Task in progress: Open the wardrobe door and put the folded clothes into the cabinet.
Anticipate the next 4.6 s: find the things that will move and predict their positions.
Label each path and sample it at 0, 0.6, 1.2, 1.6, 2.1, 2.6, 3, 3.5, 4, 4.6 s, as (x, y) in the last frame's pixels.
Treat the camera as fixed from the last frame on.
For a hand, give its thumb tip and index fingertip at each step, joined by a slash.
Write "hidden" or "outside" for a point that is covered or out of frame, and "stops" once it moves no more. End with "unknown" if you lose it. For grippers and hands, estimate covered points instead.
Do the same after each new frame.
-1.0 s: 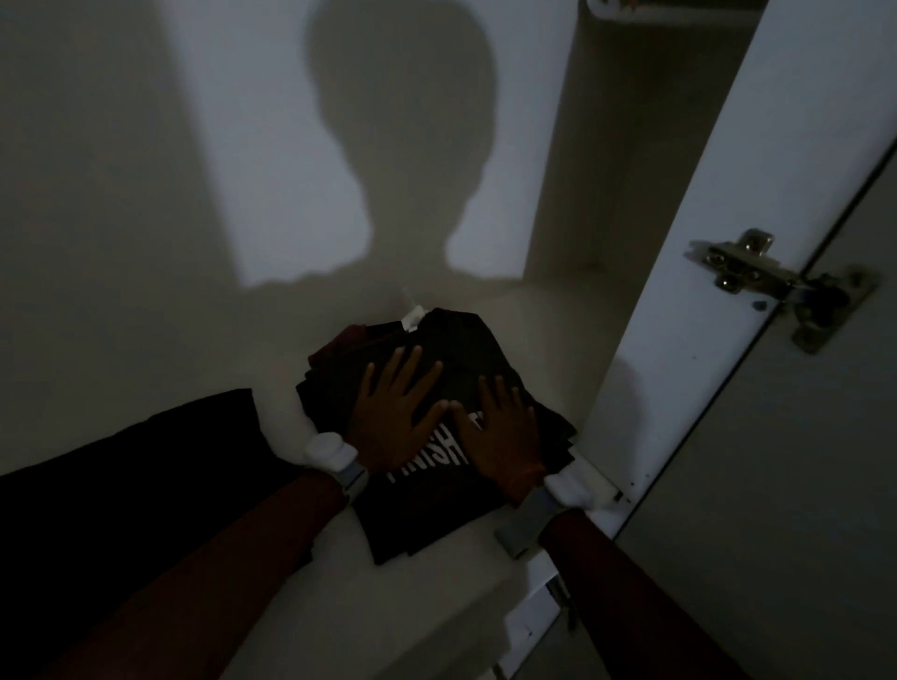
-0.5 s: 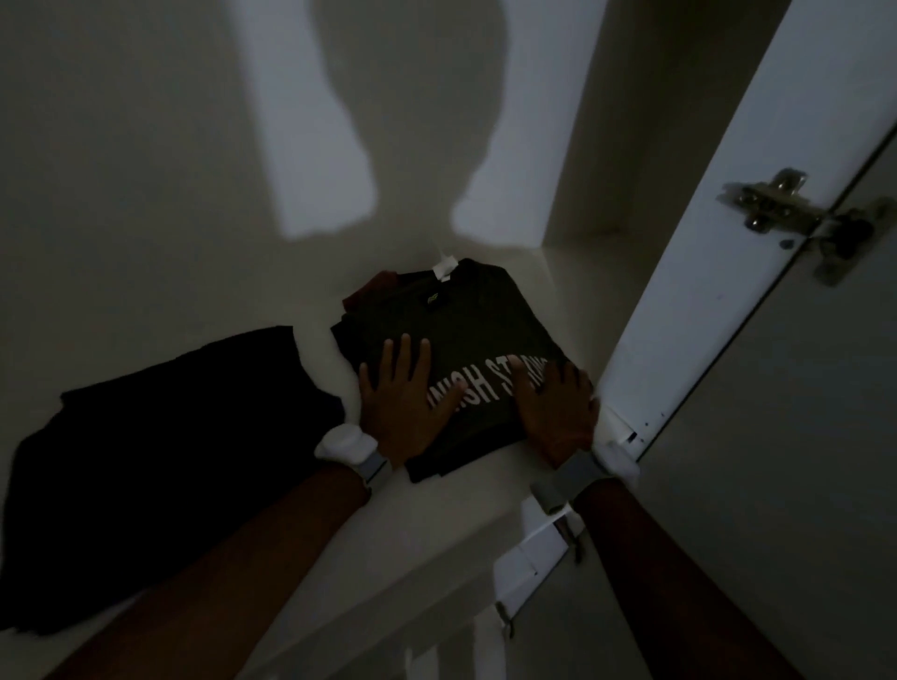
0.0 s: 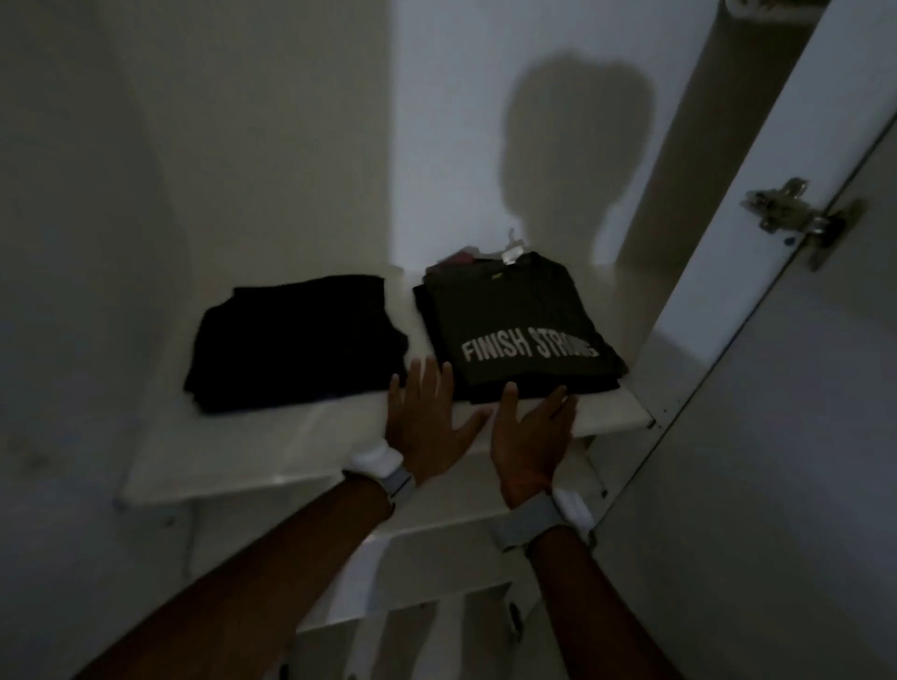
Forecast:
light grey wardrobe door with handle: (49, 421) (49, 421) (49, 421) (99, 529) (143, 483) (222, 394) (208, 382) (231, 359) (261, 326) (267, 311)
light grey wardrobe door with handle and lock: (778, 463) (778, 463) (778, 463) (778, 463) (778, 463) (801, 439) (787, 406) (618, 355) (599, 337) (581, 326)
left hand: (485, 413)/(442, 374) (399, 641)/(356, 574) outside outside outside outside outside outside (405, 594)/(408, 594) (407, 503)/(405, 513)
right hand: (507, 393)/(561, 394) (403, 579)/(424, 556) outside outside outside outside outside (591, 607)/(571, 582) (524, 518)/(502, 517) (494, 468)/(473, 478)

